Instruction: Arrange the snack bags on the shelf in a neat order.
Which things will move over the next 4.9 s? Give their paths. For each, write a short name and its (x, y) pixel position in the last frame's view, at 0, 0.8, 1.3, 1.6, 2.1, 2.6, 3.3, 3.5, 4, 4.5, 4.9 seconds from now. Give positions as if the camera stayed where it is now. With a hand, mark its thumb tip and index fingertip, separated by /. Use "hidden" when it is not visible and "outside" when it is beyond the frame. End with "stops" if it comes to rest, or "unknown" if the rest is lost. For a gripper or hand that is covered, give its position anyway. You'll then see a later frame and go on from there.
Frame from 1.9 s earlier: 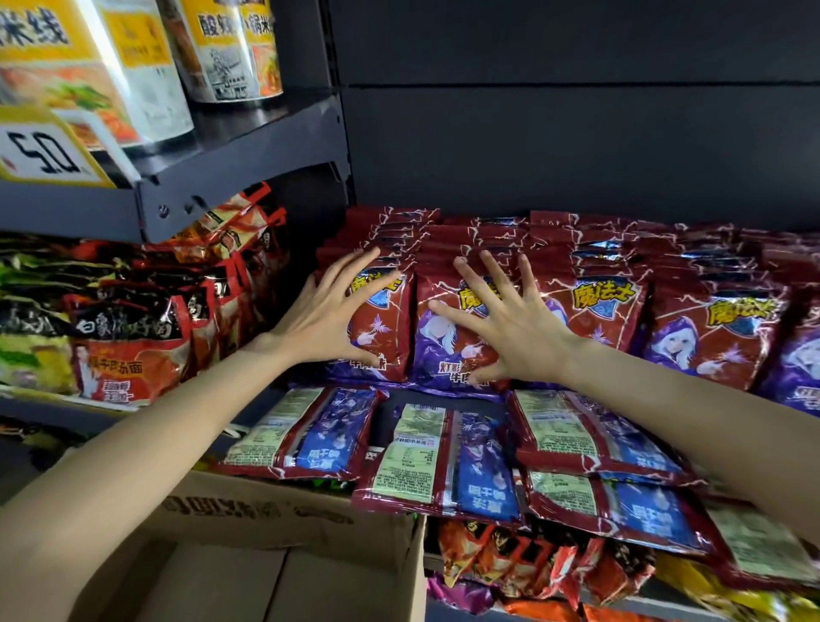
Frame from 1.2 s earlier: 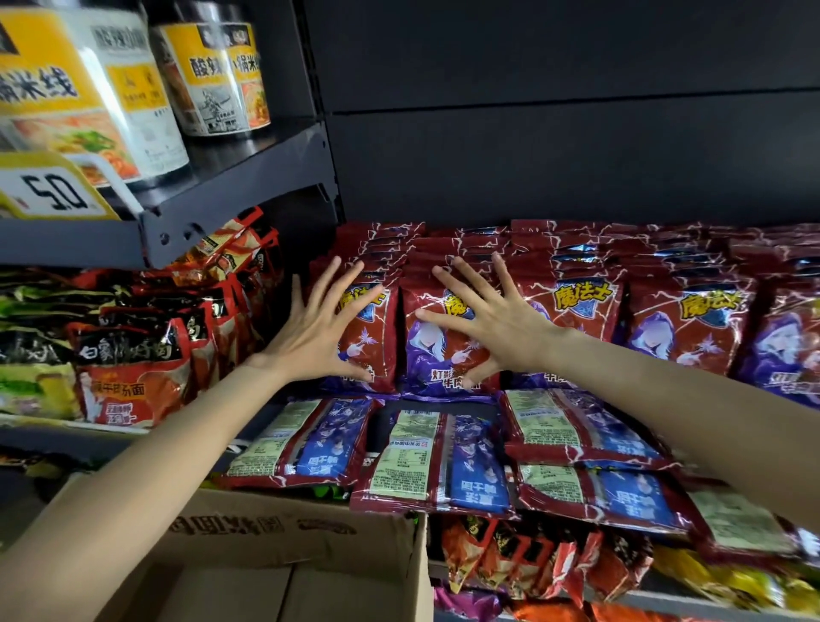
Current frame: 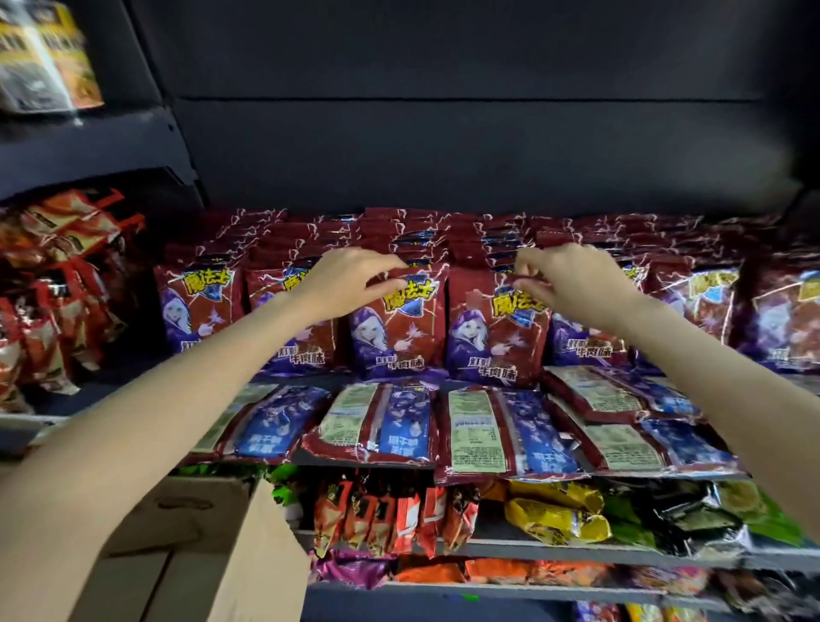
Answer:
maroon snack bag: (618, 392) (618, 392) (618, 392) (619, 395) (609, 353) (588, 320) (610, 323) (611, 323) (600, 325) (600, 327) (592, 320)
maroon snack bag: hidden hidden hidden hidden (737, 402) (737, 402) (737, 402) (738, 402) (703, 327) (689, 331) (723, 333)
left hand: (406, 283)/(404, 263) (401, 368)/(431, 303) (400, 368)/(431, 303) (439, 331)/(443, 315) (509, 368)/(543, 269) (509, 361)/(532, 263) (544, 334)/(564, 266) (609, 332)/(620, 280) (613, 357)/(626, 256) (604, 357)/(634, 258) (710, 368)/(717, 284)
right hand: (514, 278)/(524, 269) (516, 381)/(459, 317) (512, 374)/(461, 315) (553, 356)/(539, 338) (650, 339)/(638, 323) (615, 261)/(597, 253) (658, 286)/(652, 264) (787, 399)/(756, 370) (746, 283)/(742, 278) (719, 274)/(719, 260) outside

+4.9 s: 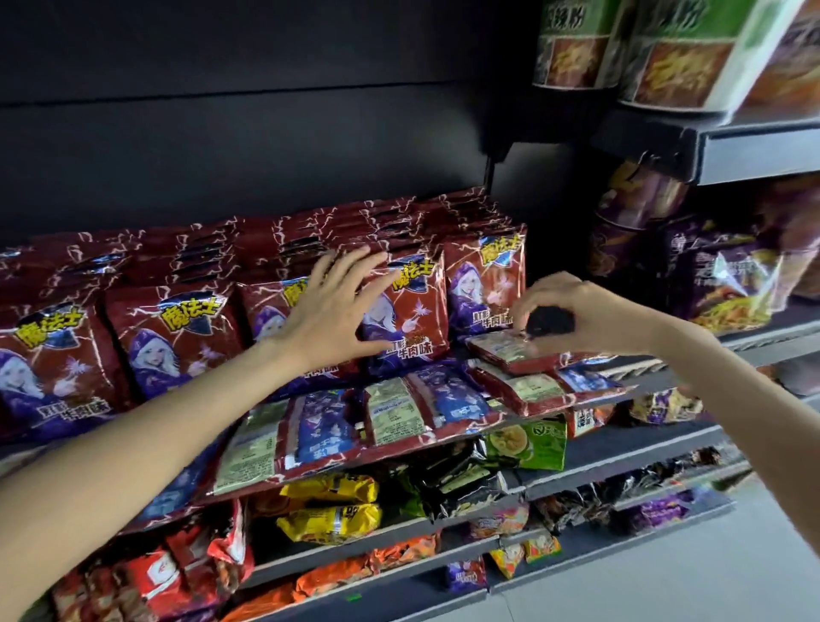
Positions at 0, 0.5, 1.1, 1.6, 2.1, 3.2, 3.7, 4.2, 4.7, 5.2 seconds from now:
maroon snack bag: (404, 312) (414, 309) (408, 310) (414, 305) (489, 290) (489, 290) hidden hidden hidden hidden
maroon snack bag: (425, 404) (425, 404) (425, 404) (425, 404) (425, 404) (422, 345) (425, 329) (407, 319) stops
maroon snack bag: (525, 349) (561, 305) (505, 289) (515, 285) (576, 276) (576, 276) hidden hidden hidden hidden
maroon snack bag: (551, 385) (551, 385) (551, 385) (551, 385) (551, 385) (507, 319) (501, 312) (492, 305) (505, 309) (505, 310)
left hand: (396, 348)/(395, 266) (410, 357)/(420, 257) (394, 359)/(399, 257) (400, 359)/(405, 256) (470, 320)/(450, 313) (427, 317)/(419, 281) (444, 358)/(448, 296) (411, 381)/(447, 313) (409, 354)/(415, 325) (165, 576)/(144, 452)
right hand: (518, 353)/(515, 333) (526, 284)/(525, 282) (470, 241)/(467, 232) (490, 312)/(465, 271) (572, 308)/(549, 308) (541, 278)/(539, 278) (525, 315)/(552, 259) (484, 341)/(507, 263) (501, 326)/(509, 299) (335, 466)/(333, 397)

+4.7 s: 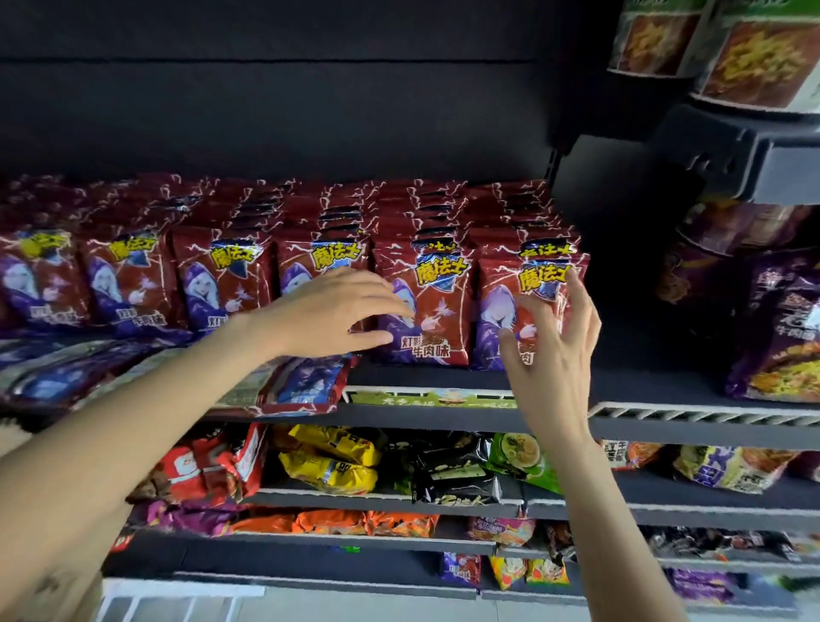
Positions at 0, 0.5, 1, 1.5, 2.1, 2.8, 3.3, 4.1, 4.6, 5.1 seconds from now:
maroon snack bag: (77, 372) (77, 372) (77, 372) (77, 372) (77, 372) (77, 372) (77, 372) outside outside (2, 301)
maroon snack bag: (237, 389) (237, 389) (237, 389) (237, 389) (237, 389) (237, 389) (237, 389) (237, 389) (119, 309) (135, 299)
maroon snack bag: (305, 382) (305, 382) (170, 339) (207, 299) (204, 298) (214, 298) (218, 298) (229, 303) stops
maroon snack bag: (285, 382) (285, 382) (301, 356) (317, 312) (323, 307) (334, 302) (338, 301) (351, 307) stops
left hand: (399, 332)/(418, 307) (149, 461)/(160, 361) (173, 323)/(178, 294) (206, 278)/(221, 241) (216, 344)/(230, 258) (228, 346)/(242, 260) (229, 346)/(244, 261) outside outside (43, 311)/(36, 238)
right hand: (506, 327)/(521, 301) (310, 417)/(316, 354) (336, 338)/(334, 324) (336, 269)/(354, 246) (305, 355)/(306, 298) (315, 348)/(331, 293) (299, 348)/(294, 279) (105, 435)/(52, 359) (108, 295)/(129, 270) (108, 327)/(104, 275)

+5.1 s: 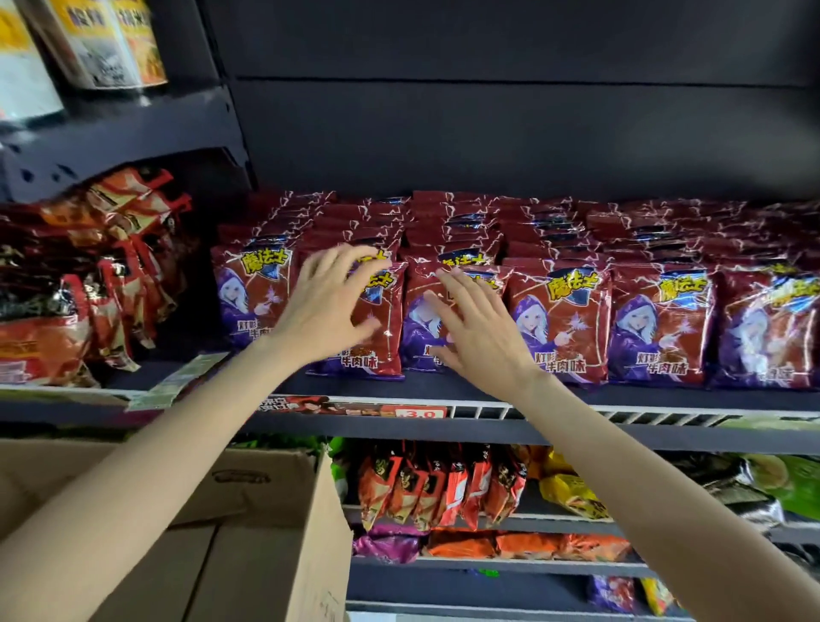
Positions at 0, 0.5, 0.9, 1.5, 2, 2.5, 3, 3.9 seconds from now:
maroon snack bag: (186, 378) (186, 378) (186, 378) (203, 379) (247, 320) (256, 317) (253, 310) (245, 309)
left hand: (381, 329)/(387, 254) (383, 371)/(376, 275) (385, 377)/(385, 286) (186, 392)/(192, 365) (234, 273)/(239, 253) (273, 378)/(284, 300) (281, 367)/(281, 289) (360, 367)/(369, 294)
right hand: (436, 345)/(438, 292) (446, 380)/(417, 306) (426, 369)/(414, 313) (355, 370)/(329, 333) (363, 372)/(336, 330) (358, 375)/(334, 315) (365, 364)/(336, 304) (455, 377)/(437, 307)

